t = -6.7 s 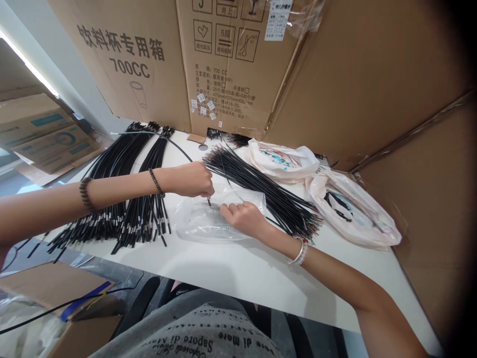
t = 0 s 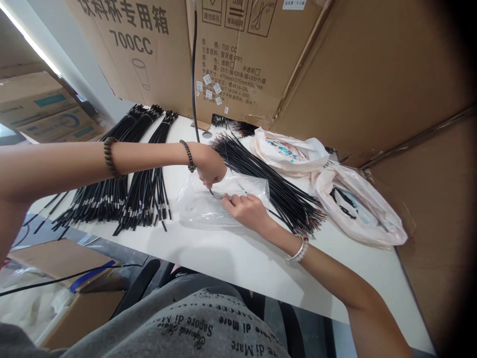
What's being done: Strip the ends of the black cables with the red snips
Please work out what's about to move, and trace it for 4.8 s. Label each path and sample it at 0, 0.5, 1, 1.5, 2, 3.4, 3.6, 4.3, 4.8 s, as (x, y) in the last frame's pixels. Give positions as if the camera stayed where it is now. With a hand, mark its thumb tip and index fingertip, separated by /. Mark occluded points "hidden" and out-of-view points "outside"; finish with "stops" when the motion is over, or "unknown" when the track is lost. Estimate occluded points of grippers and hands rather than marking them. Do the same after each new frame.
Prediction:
black cable: (193, 89) (191, 98) (189, 103) (134, 77) (106, 217) (50, 258) (56, 254) (128, 251) (131, 247)
red snips: (222, 197) (223, 197) (219, 201) (242, 194) (262, 179) (252, 197) (255, 197) (224, 208) (222, 207)
left hand: (207, 185)/(206, 184) (201, 184)/(204, 181) (201, 184)/(200, 182) (209, 174)/(192, 172) (179, 178)/(175, 184) (190, 201)/(183, 201) (193, 199)/(188, 202) (201, 216)/(191, 223) (201, 219)/(190, 225)
right hand: (230, 198)/(224, 197) (233, 197)/(227, 196) (228, 200)/(222, 198) (237, 196)/(244, 192) (254, 176)/(252, 176) (247, 200)/(244, 192) (249, 200)/(248, 190) (222, 211)/(227, 207) (221, 207)/(226, 206)

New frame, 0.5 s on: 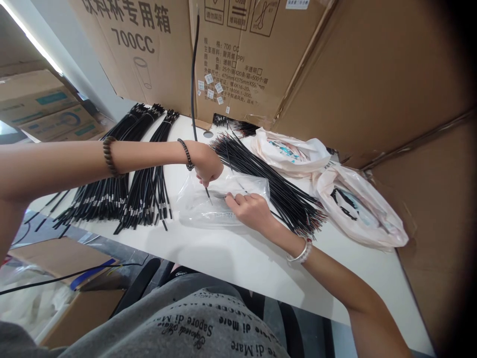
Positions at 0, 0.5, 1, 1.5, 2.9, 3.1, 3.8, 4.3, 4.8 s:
black cable: (192, 97) (191, 102) (136, 75) (108, 216) (52, 257) (57, 253) (129, 250) (132, 246) (124, 250)
red snips: (224, 197) (220, 200) (243, 194) (263, 179) (253, 197) (256, 198) (225, 208) (223, 207) (221, 212)
left hand: (202, 184)/(205, 181) (202, 183)/(201, 182) (210, 174)/(193, 172) (181, 178)/(176, 184) (191, 200)/(184, 201) (194, 199)/(189, 201) (201, 216)/(192, 223) (201, 218)/(191, 225) (198, 225)/(189, 233)
right hand: (234, 197)/(228, 196) (229, 200)/(222, 197) (238, 196)/(245, 192) (255, 176)/(253, 176) (248, 200)/(245, 192) (250, 200)/(249, 190) (222, 211)/(228, 207) (222, 207)/(227, 206) (224, 210)/(228, 216)

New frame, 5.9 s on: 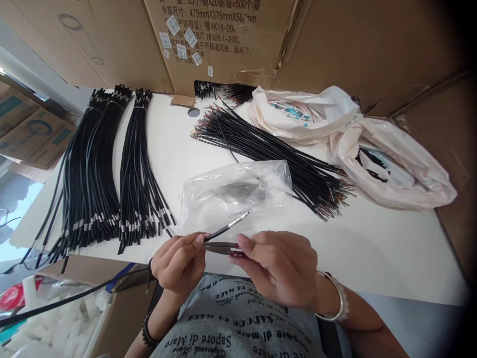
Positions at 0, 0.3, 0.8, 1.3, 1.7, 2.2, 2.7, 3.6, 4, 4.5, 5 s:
black cable: (93, 289) (96, 293) (96, 294) (101, 287) (107, 274) (99, 280) (100, 280) (56, 311) (52, 314) (52, 303) (40, 310)
red snips: (231, 249) (243, 239) (238, 237) (241, 229) (240, 216) (230, 203) (240, 194) (206, 241) (218, 243) (198, 260) (196, 263)
left hand: (202, 236)/(204, 249) (199, 237)/(194, 245) (197, 240)/(192, 247) (198, 237)/(194, 246) (200, 226)/(199, 241) (211, 216)/(205, 228) (198, 212)/(191, 218) (178, 241)/(188, 247) (175, 243)/(186, 253) (181, 247)/(187, 250) (188, 242)/(190, 253)
right hand: (236, 249)/(242, 252) (242, 240)/(247, 239) (236, 237)/(242, 236) (235, 232)/(242, 233) (232, 215)/(241, 222) (222, 202)/(234, 210) (230, 196)/(243, 199) (201, 250)/(211, 245) (210, 250)/(213, 242) (187, 267)/(201, 257) (188, 271)/(197, 262)

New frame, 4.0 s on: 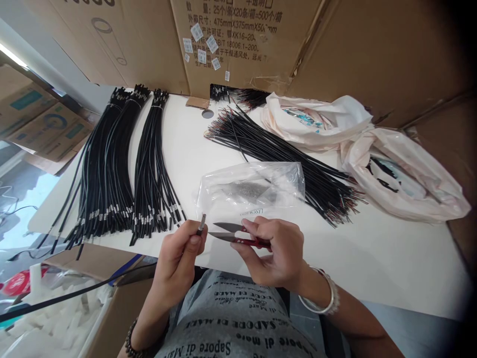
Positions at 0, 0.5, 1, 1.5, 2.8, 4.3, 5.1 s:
black cable: (89, 289) (90, 279) (85, 282) (91, 279) (100, 273) (102, 279) (106, 277)
red snips: (240, 236) (219, 252) (218, 254) (221, 253) (225, 250) (237, 255) (236, 252)
left hand: (196, 234)/(204, 245) (202, 238)/(206, 243) (211, 233)/(211, 244) (216, 236)/(215, 242) (221, 232)/(218, 236) (217, 237)/(223, 241) (214, 237)/(220, 237)
right hand: (231, 242)/(237, 234) (209, 257)/(223, 249) (210, 261)/(220, 252) (218, 263)/(223, 252) (221, 257)/(226, 250) (231, 262)/(239, 249) (227, 260)/(241, 255)

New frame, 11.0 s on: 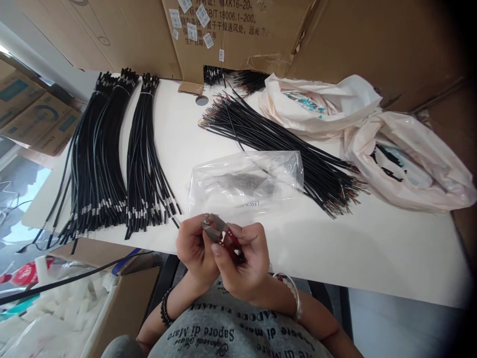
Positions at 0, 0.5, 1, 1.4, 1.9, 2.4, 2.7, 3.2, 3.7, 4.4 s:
black cable: (89, 273) (89, 274) (88, 276) (89, 277) (86, 279) (87, 275) (88, 274) (88, 275) (86, 279) (120, 262)
red snips: (226, 239) (226, 239) (224, 239) (224, 241) (223, 243) (225, 241) (226, 240) (229, 243) (229, 245) (245, 219)
left hand: (217, 229)/(208, 223) (212, 229)/(206, 224) (213, 233)/(202, 229) (214, 237)/(202, 232) (209, 231)/(201, 229) (212, 231)/(201, 229) (213, 230)/(201, 233) (207, 227)/(203, 228) (212, 237)/(206, 235) (220, 221)/(218, 231)
right hand: (210, 247)/(231, 244) (211, 247)/(233, 245) (210, 248)/(230, 244) (212, 250)/(228, 241) (210, 253)/(226, 245) (210, 250)/(228, 245) (211, 248)/(229, 242) (215, 249)/(232, 246) (211, 253)/(229, 246) (237, 226)/(247, 222)

